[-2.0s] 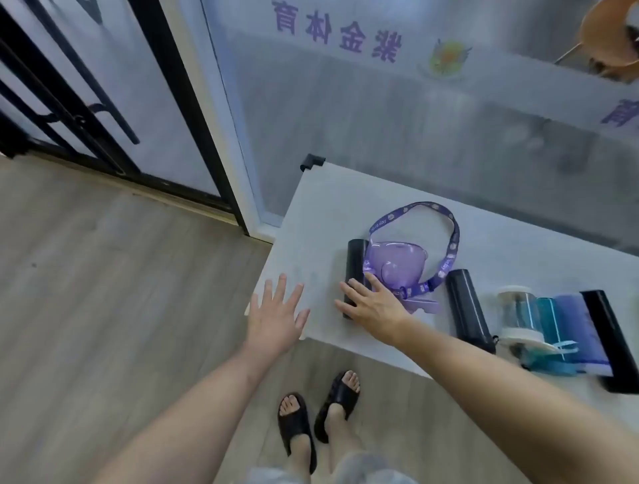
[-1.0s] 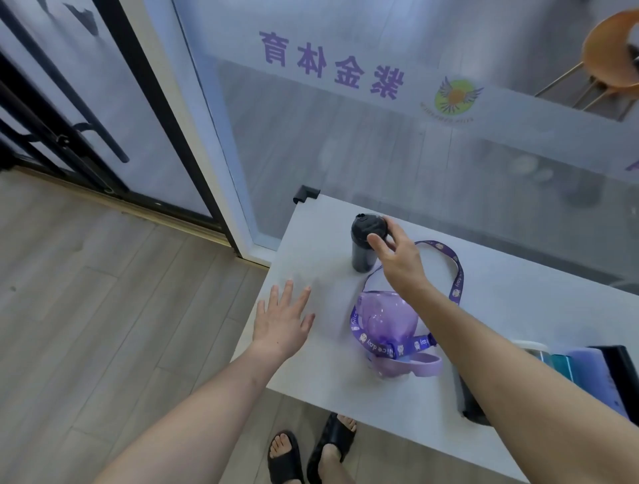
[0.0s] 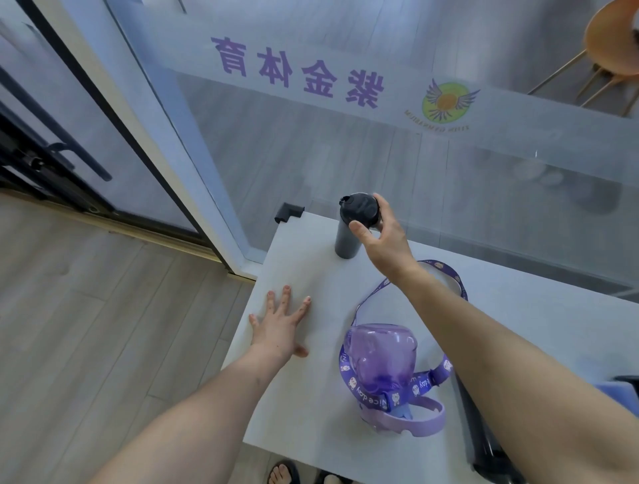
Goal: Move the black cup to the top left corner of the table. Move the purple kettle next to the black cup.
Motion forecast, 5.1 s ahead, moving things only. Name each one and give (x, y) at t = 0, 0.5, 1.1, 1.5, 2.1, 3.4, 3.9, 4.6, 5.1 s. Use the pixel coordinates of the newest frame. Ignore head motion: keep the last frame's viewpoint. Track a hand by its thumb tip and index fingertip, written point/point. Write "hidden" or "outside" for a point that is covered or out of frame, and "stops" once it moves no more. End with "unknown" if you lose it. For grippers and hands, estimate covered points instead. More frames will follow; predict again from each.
purple kettle with strap: (384, 374) (384, 374) (384, 374) (384, 374) (384, 374) (405, 322) (412, 316) (421, 282) (416, 255)
left hand: (303, 352)/(306, 296) (303, 351)/(306, 296) (303, 351)/(306, 296) (302, 350)/(306, 296) (309, 361)/(312, 315) (310, 362)/(313, 314) (312, 361)/(314, 315) (355, 368)/(332, 302) (355, 368)/(334, 302)
right hand: (351, 223)/(370, 197) (349, 216)/(367, 191) (349, 216)/(366, 190) (348, 217)/(372, 190) (380, 438)/(380, 382) (429, 276)/(426, 275) (412, 333)/(418, 280) (420, 308)/(435, 255) (418, 275)/(427, 223)

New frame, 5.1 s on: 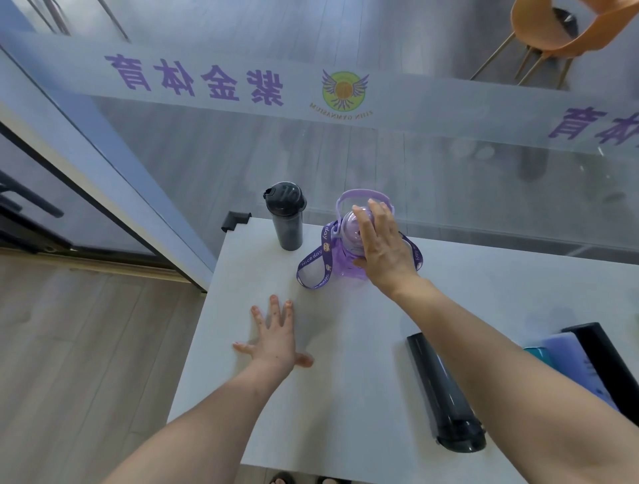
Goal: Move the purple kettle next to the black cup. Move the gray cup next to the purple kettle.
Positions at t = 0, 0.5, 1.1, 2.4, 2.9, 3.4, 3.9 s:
dark gray cup with wrist strap: (444, 393) (444, 393) (444, 393) (444, 388) (474, 342) (481, 302) (484, 296)
left hand: (315, 364)/(288, 302) (315, 363)/(288, 302) (314, 362)/(288, 302) (364, 421)/(365, 361) (375, 404)/(367, 359) (391, 375)/(380, 329) (412, 365)/(394, 312)
right hand: (362, 262)/(358, 210) (372, 262)/(361, 211) (375, 260)/(363, 210) (436, 437)/(444, 380) (470, 354)/(482, 331) (470, 302)/(485, 261) (475, 312)/(501, 262)

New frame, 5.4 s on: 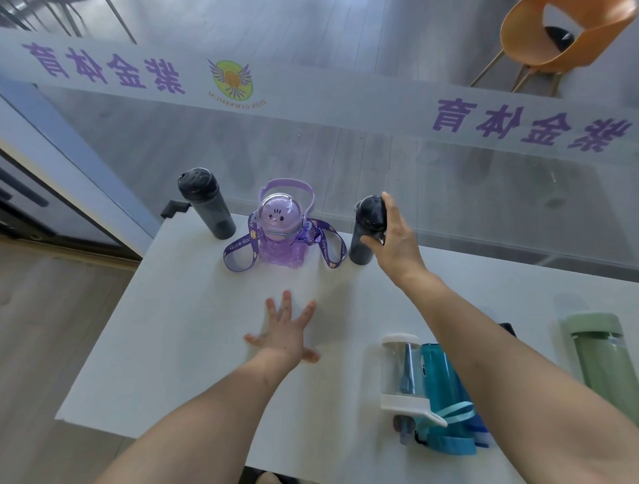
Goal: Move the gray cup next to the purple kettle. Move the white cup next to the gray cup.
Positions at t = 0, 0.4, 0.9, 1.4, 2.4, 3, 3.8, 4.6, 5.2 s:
clear cup with white lid: (403, 383) (403, 383) (403, 383) (403, 383) (403, 383) (430, 322) (451, 296) (452, 291) (448, 267)
left hand: (318, 358)/(314, 300) (318, 360)/(314, 301) (318, 360)/(314, 301) (317, 358)/(313, 301) (343, 392)/(350, 346) (363, 373)/(356, 335) (399, 361)/(386, 322) (399, 368)/(387, 321) (396, 369)/(387, 320)
right hand: (364, 239)/(383, 196) (363, 241)/(383, 197) (365, 243)/(383, 197) (373, 248)/(399, 204) (411, 415)/(403, 379) (449, 308)/(440, 299) (461, 291)/(482, 270) (442, 306)/(476, 268) (436, 274)/(461, 255)

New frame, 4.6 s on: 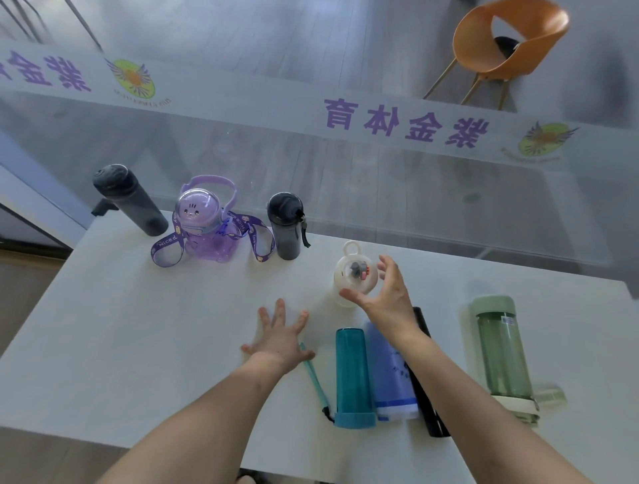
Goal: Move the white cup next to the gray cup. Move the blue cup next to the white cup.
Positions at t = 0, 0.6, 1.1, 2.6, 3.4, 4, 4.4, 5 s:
clear cup with white lid: (354, 277) (356, 256) (350, 243) stops
teal blue cup with strap: (353, 377) (353, 377) (353, 377) (353, 377) (353, 377) (348, 364) (355, 310) (366, 303)
left hand: (315, 353)/(308, 309) (312, 354)/(308, 309) (311, 354)/(308, 309) (311, 354)/(308, 310) (315, 346)/(306, 309) (298, 357)/(295, 326) (295, 341)/(285, 316) (312, 345)/(307, 317)
right hand: (341, 291)/(378, 256) (343, 262)/(369, 245) (334, 247)/(364, 236) (331, 245)/(361, 233) (350, 349)/(342, 328) (344, 416)/(336, 398) (364, 305)/(363, 296) (356, 314)/(378, 280)

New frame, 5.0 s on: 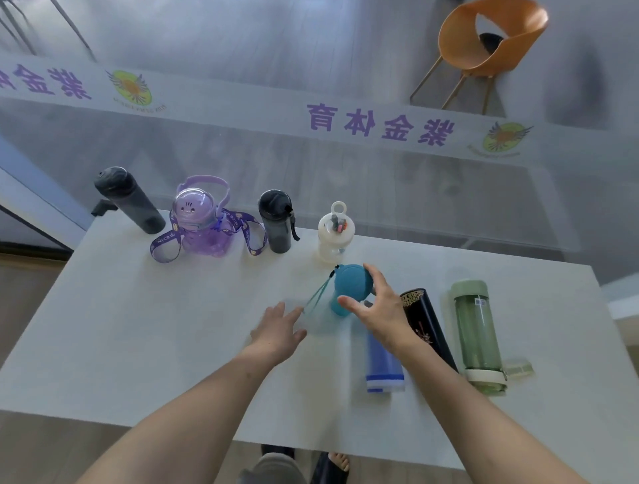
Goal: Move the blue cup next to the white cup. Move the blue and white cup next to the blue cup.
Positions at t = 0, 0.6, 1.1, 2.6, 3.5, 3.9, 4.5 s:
teal blue cup with strap: (350, 288) (387, 253) (391, 238) stops
blue and white cup: (384, 357) (384, 357) (384, 357) (384, 357) (361, 339) (365, 296) (376, 287)
left hand: (304, 329)/(299, 305) (338, 328)/(333, 295) (342, 336)/(339, 292) (342, 336)/(338, 292) (315, 345)/(308, 320) (308, 330)/(303, 306) (317, 320)/(313, 298)
right hand: (341, 297)/(361, 267) (381, 254)/(397, 233) (390, 240)/(404, 219) (404, 259)/(424, 230) (353, 367)/(348, 333) (372, 284)/(371, 278) (361, 300)/(387, 265)

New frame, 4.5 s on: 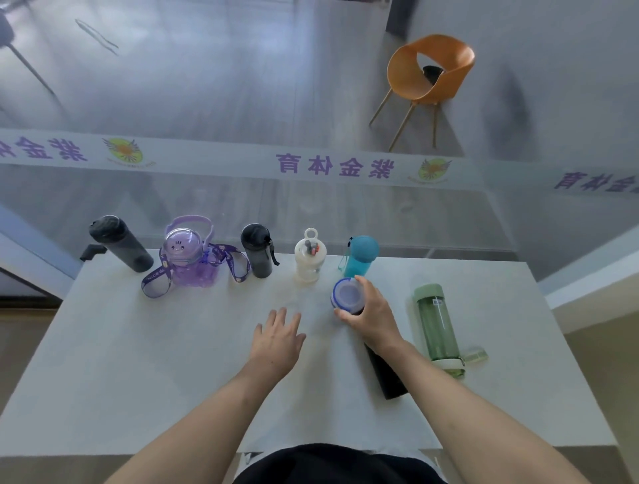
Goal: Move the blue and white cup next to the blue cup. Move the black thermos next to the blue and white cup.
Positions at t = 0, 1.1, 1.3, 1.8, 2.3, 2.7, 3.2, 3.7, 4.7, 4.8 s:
blue and white cup: (347, 298) (407, 262) stops
black thermos: (383, 362) (383, 362) (383, 362) (383, 362) (383, 362) (386, 346) (386, 344) (444, 348) (496, 335) (499, 329)
left hand: (301, 333)/(296, 314) (375, 327)/(361, 313) (375, 331)/(361, 316) (373, 338)/(358, 321) (376, 337)/(360, 319) (378, 343)/(369, 322) (391, 349)/(378, 318) (444, 356)/(439, 323) (488, 326)/(457, 313) (488, 319)/(463, 311)
right hand: (336, 311)/(355, 279) (408, 270)/(418, 243) (406, 265)/(415, 240) (405, 263)/(414, 238) (408, 267)/(420, 236) (432, 311)/(445, 288) (446, 343)/(459, 314) (495, 347)/(509, 318) (532, 347)/(525, 325) (539, 349)/(525, 321)

